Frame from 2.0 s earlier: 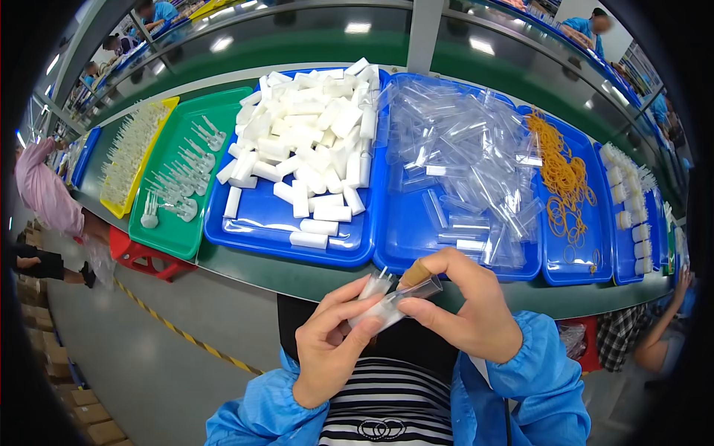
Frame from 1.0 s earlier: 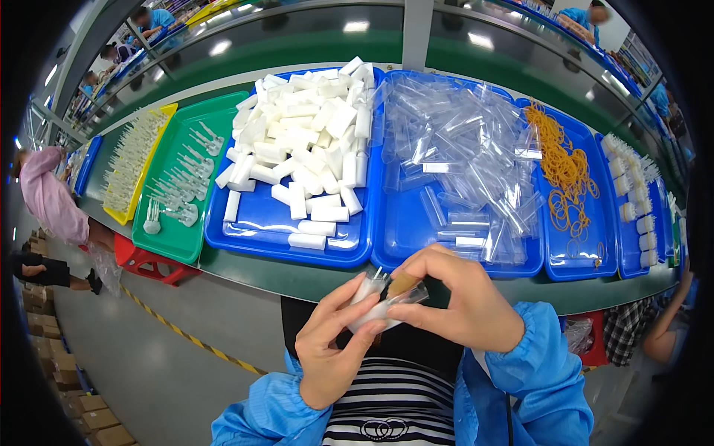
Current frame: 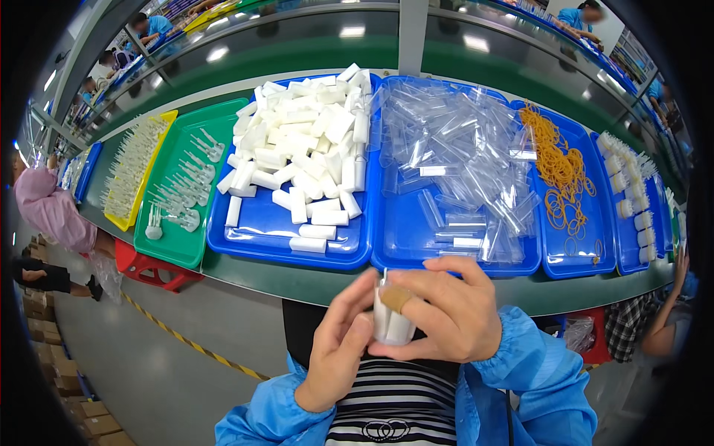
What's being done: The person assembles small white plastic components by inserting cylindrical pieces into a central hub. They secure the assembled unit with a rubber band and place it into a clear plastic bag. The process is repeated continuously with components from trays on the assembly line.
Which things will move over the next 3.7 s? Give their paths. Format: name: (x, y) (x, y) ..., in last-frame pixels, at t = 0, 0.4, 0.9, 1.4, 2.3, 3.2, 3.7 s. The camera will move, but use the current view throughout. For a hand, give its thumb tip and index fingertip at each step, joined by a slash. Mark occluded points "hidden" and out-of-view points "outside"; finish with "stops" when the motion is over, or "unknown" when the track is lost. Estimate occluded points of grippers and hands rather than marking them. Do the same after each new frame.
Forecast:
white cylindrical bundle on a pronged hub: (393, 314) (395, 318) (393, 314) (440, 323) (420, 321) (434, 318) (369, 301)
yellow rubber band: hidden hidden hidden hidden (572, 208) (492, 302) (419, 331)
left hand: (369, 317)/(367, 276) (380, 318)/(383, 286) (409, 344)/(411, 305) (466, 352)/(460, 333) (456, 339)/(442, 328) (470, 347)/(455, 333) (411, 330)/(393, 316)
right hand: (383, 343)/(392, 291) (393, 350)/(390, 290) (402, 340)/(390, 291) (514, 292)/(522, 239) (582, 211)/(588, 210) (493, 295)/(556, 213) (454, 384)/(449, 354)

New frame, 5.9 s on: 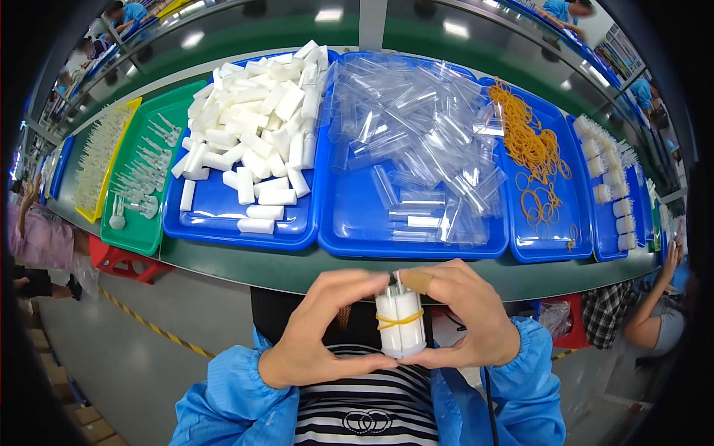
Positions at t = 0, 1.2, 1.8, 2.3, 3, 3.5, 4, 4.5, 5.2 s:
white cylindrical bundle on a pronged hub: (400, 321) (398, 312) (389, 326) (386, 326) (370, 333) (367, 318) (361, 311) (375, 303) (369, 303)
yellow rubber band: (400, 320) (398, 313) (390, 330) (385, 334) (356, 339) (359, 328) (353, 321) (366, 312) (362, 318)
black tweezers: hidden hidden hidden hidden hidden (394, 275) (456, 275) (466, 270) (475, 255)
left hand: (397, 359)/(379, 270) (395, 356)/(383, 268) (395, 338)/(412, 299) (394, 346)/(399, 304) (378, 357)/(376, 307) (381, 343)/(373, 296) (378, 332)/(371, 283) (393, 319)/(382, 285) (395, 325)/(379, 290)
right hand: (405, 355)/(408, 275) (408, 337)/(415, 287) (396, 350)/(404, 296) (401, 352)/(403, 292) (412, 306)/(410, 285) (425, 295)/(417, 272) (447, 282)/(454, 274) (454, 278)/(449, 269) (462, 268)/(468, 235)

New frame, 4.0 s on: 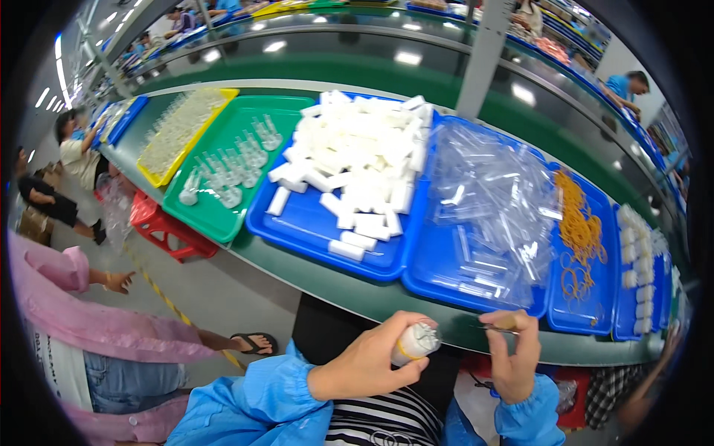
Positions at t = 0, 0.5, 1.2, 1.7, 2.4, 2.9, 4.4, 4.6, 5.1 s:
white cylindrical bundle on a pronged hub: (414, 343) (429, 339) (423, 338) (428, 349) (429, 353) (430, 355) (412, 302) (423, 299) (473, 316)
yellow rubber band: (405, 351) (419, 345) (413, 349) (418, 359) (418, 363) (419, 364) (414, 307) (424, 298) (474, 319)
black tweezers: (499, 328) (508, 324) (522, 311) (503, 316) (508, 323) (504, 333) (451, 311) (450, 321) hidden
left hand: (424, 364)/(429, 321) (440, 355)/(438, 325) (440, 361)/(433, 329) (444, 368)/(438, 336) (445, 378)/(441, 350) (447, 378)/(440, 356) (410, 282)/(433, 288) (412, 270)/(444, 283) (469, 286)/(480, 306)
right hand: (490, 333)/(499, 326) (496, 330)/(495, 322) (511, 319)/(520, 295) (489, 328)/(495, 303) (491, 335)/(497, 311) (476, 345)/(484, 325) (472, 333)/(472, 315) (470, 340)/(466, 323) (468, 342)/(496, 282)

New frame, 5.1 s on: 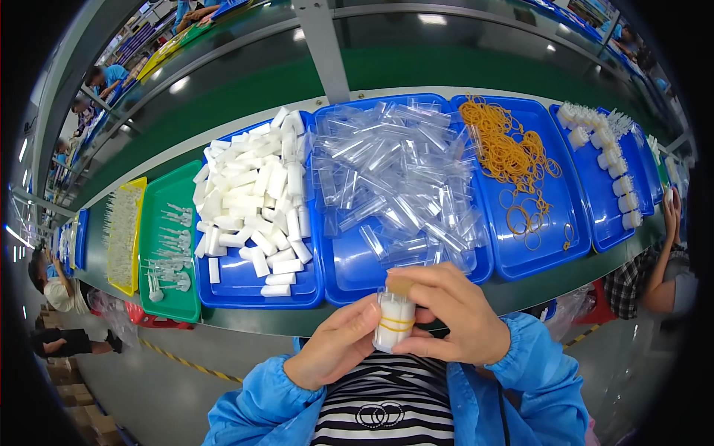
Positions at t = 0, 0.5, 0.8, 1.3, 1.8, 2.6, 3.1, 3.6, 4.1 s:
white cylindrical bundle on a pronged hub: (394, 321) (410, 309) (412, 310) (573, 199) hidden hidden hidden hidden hidden
yellow rubber band: (395, 323) (409, 302) (409, 310) hidden hidden hidden hidden hidden hidden
translucent pronged plastic hub: (155, 291) (155, 291) (155, 291) (155, 291) (155, 291) (151, 292) (259, 316) (327, 323) (309, 314)
white plastic piece: (287, 266) (287, 266) (287, 266) (287, 266) (287, 266) (287, 266) (278, 265) (334, 258) (316, 312)
left hand: (373, 301)/(411, 297) (408, 318)/(414, 286) (409, 325)/(417, 283) (421, 328)/(424, 278) (388, 325)/(396, 289) (156, 299)/(149, 292) (264, 329)/(249, 322) (326, 348)/(328, 336) (315, 333)/(309, 325)
right hand: (398, 345)/(400, 288) (424, 309)/(427, 249) (422, 314)/(417, 256) (574, 208)/(590, 180) (594, 163)/(604, 147) (338, 284)/(318, 274) (287, 272)/(275, 252) (325, 255)/(329, 238) (318, 297)/(313, 284)

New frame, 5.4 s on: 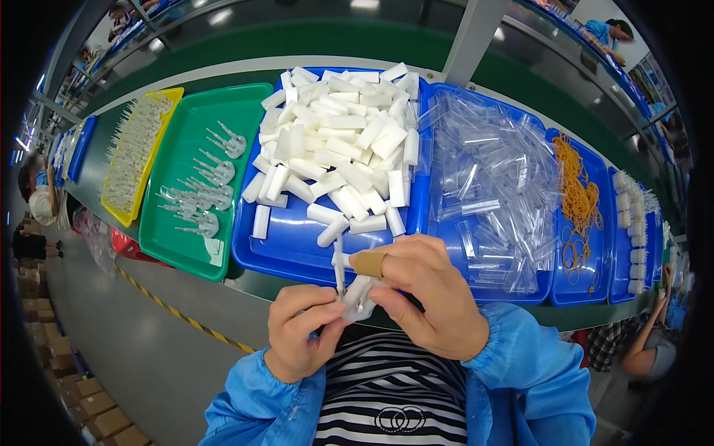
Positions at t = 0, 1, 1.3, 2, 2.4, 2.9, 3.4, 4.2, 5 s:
translucent pronged plastic hub: (353, 303) (336, 284) (350, 284) (368, 301) (351, 307) hidden hidden (501, 307) (472, 311)
white plastic piece: hidden hidden (375, 257) (377, 268) (360, 300) hidden hidden hidden hidden
white plastic piece: hidden hidden hidden hidden hidden hidden (364, 214) (503, 239) (468, 249)
left hand: (350, 314)/(340, 306) (341, 307)/(348, 291) (346, 316)/(362, 295) (359, 334)/(378, 316) (358, 323)/(348, 310) (333, 303)/(330, 290) (330, 300)/(341, 291) (448, 333)/(477, 316) (415, 305)/(439, 305)
right hand: (376, 293)/(371, 261) (342, 298)/(331, 254) (371, 270)/(362, 233) (388, 270)/(382, 244) (371, 300)/(367, 279) (349, 244)/(349, 229) (375, 239)/(373, 212) (517, 246)/(512, 224) (479, 245)/(477, 218)

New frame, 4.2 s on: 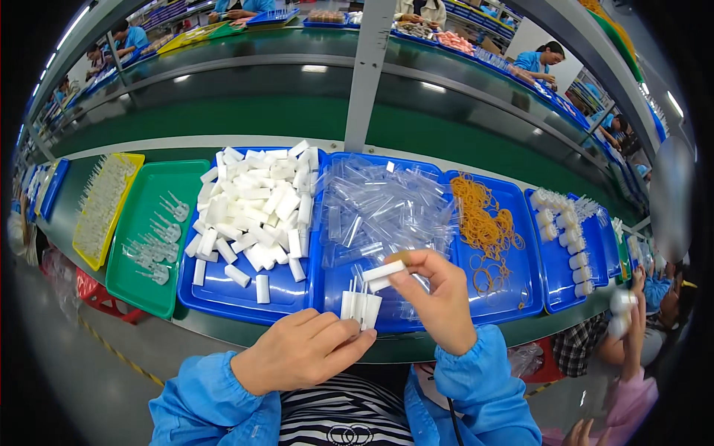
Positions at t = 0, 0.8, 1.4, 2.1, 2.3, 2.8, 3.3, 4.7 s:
translucent pronged plastic hub: (359, 318) (325, 307) (318, 317) (235, 314) (244, 306) (251, 307) (327, 333) hidden
white plastic piece: (383, 271) (342, 279) (323, 307) hidden hidden hidden hidden hidden
white plastic piece: hidden hidden hidden hidden hidden (290, 265) (342, 291) hidden
left hand: (345, 353)/(367, 336) (311, 329)/(327, 326) (311, 336)/(309, 332) (237, 337)/(235, 330) (244, 330)/(240, 323) (253, 329)/(252, 320) (310, 360)/(332, 348) (319, 324)/(319, 320)
right hand: (395, 274)/(391, 258) (353, 276)/(343, 255) (328, 320)/(323, 289) (286, 293)/(265, 281) (292, 294)/(280, 284) (299, 277)/(287, 246) (347, 287)/(343, 268) (346, 318)/(341, 297)

